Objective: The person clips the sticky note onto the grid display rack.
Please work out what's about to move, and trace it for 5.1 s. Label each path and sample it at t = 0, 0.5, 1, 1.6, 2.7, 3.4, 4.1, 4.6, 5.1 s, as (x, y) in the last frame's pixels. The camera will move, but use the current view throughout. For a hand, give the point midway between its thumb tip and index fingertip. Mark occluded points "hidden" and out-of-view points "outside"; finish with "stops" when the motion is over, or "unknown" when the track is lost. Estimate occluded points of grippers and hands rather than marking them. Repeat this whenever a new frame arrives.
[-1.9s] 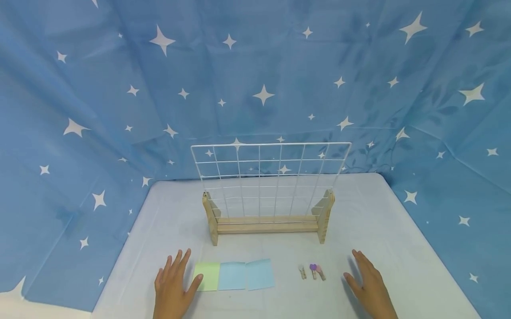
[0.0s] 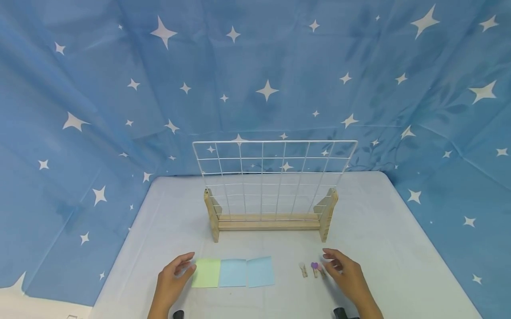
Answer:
green sticky note: (207, 273) (207, 273) (207, 273) (207, 273) (207, 273) (203, 270) (199, 260) (201, 254) (204, 251)
wooden clothespin with white heart: (303, 270) (303, 270) (303, 270) (303, 270) (305, 271) (311, 264) (315, 252) (315, 248) (314, 243)
left hand: (198, 261) (195, 261) (195, 263) (196, 268) (199, 266) (192, 265) (189, 253) (192, 248) (194, 245)
right hand: (328, 260) (316, 261) (311, 265) (309, 269) (311, 271) (315, 264) (318, 249) (319, 244) (318, 239)

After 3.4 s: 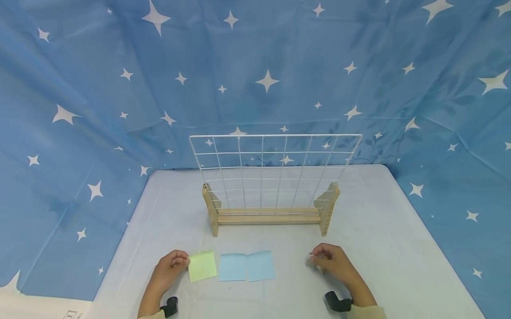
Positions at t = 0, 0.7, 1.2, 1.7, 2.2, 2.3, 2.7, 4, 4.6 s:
green sticky note: (202, 266) (198, 256) (200, 250) (203, 247) (205, 244) (205, 244) (208, 240) (215, 230) (219, 225)
wooden clothespin with white heart: (311, 260) (315, 248) (315, 244) (314, 239) (312, 234) (312, 234) (310, 228) (301, 220) (299, 217)
left hand: (191, 260) (188, 249) (190, 244) (193, 241) (195, 238) (195, 236) (199, 231) (205, 222) (208, 218)
right hand: (315, 259) (319, 245) (320, 240) (319, 235) (317, 231) (317, 230) (316, 226) (306, 216) (303, 214)

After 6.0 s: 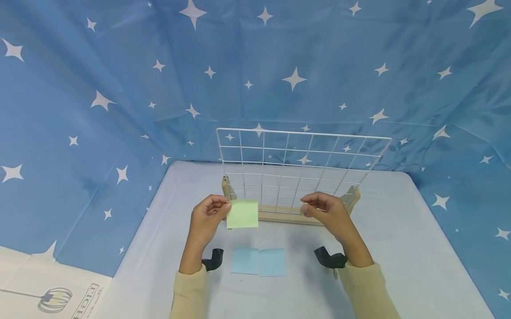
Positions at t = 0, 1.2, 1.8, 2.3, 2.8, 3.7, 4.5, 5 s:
green sticky note: (243, 214) (253, 206) (253, 200) (251, 196) (250, 191) (251, 181) (251, 172) (251, 169)
wooden clothespin with white heart: (303, 209) (298, 200) (295, 197) (294, 193) (292, 188) (287, 182) (282, 175) (277, 173)
left hand: (233, 204) (243, 195) (242, 191) (241, 186) (239, 180) (240, 170) (240, 163) (241, 159)
right hand: (307, 206) (302, 197) (300, 193) (299, 189) (297, 184) (293, 178) (288, 171) (283, 169)

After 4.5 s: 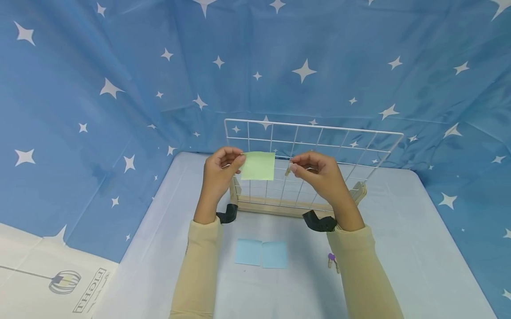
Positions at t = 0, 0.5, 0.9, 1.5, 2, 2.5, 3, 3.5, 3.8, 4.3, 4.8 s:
green sticky note: (258, 166) (259, 162) (259, 160) (260, 157) (259, 155) (259, 154) (258, 154) (259, 153) (259, 152) stops
wooden clothespin with white heart: (289, 169) (284, 167) (283, 163) (279, 157) (275, 151) (270, 143) (267, 140) (264, 139) stops
left hand: (247, 156) (248, 152) (249, 148) (250, 145) (249, 144) stops
right hand: (296, 166) (291, 163) (288, 160) (286, 153) (283, 148) (278, 141) (274, 136) (271, 135) (268, 135) (265, 133) (266, 131)

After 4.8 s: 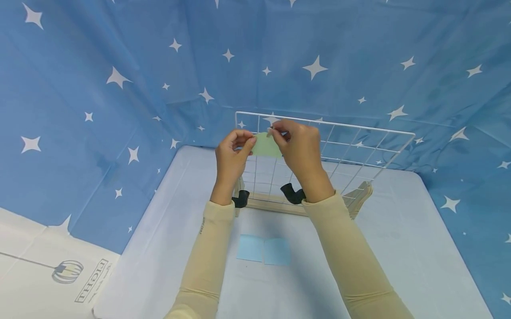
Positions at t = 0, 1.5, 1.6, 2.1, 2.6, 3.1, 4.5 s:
left hand: (258, 136) (250, 153) (250, 154) (251, 163) (250, 169) (254, 176) (258, 192)
right hand: (276, 127) (295, 147) (296, 149) (303, 159) (306, 168) (309, 176) (317, 195)

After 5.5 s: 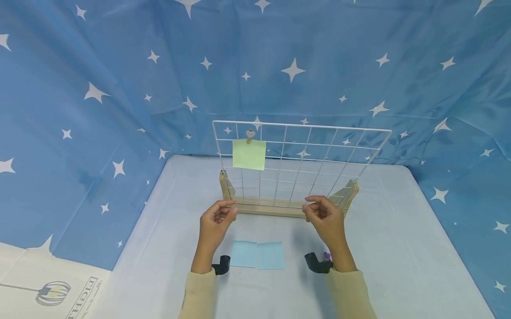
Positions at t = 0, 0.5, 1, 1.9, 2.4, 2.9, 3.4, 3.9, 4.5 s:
left hand: (240, 207) (239, 213) (238, 218) (237, 226) (237, 229) (237, 231) (235, 232) (237, 235) (238, 241)
right hand: (308, 204) (311, 210) (313, 216) (321, 227) (326, 232) (328, 237) (330, 241) (329, 247) (329, 253)

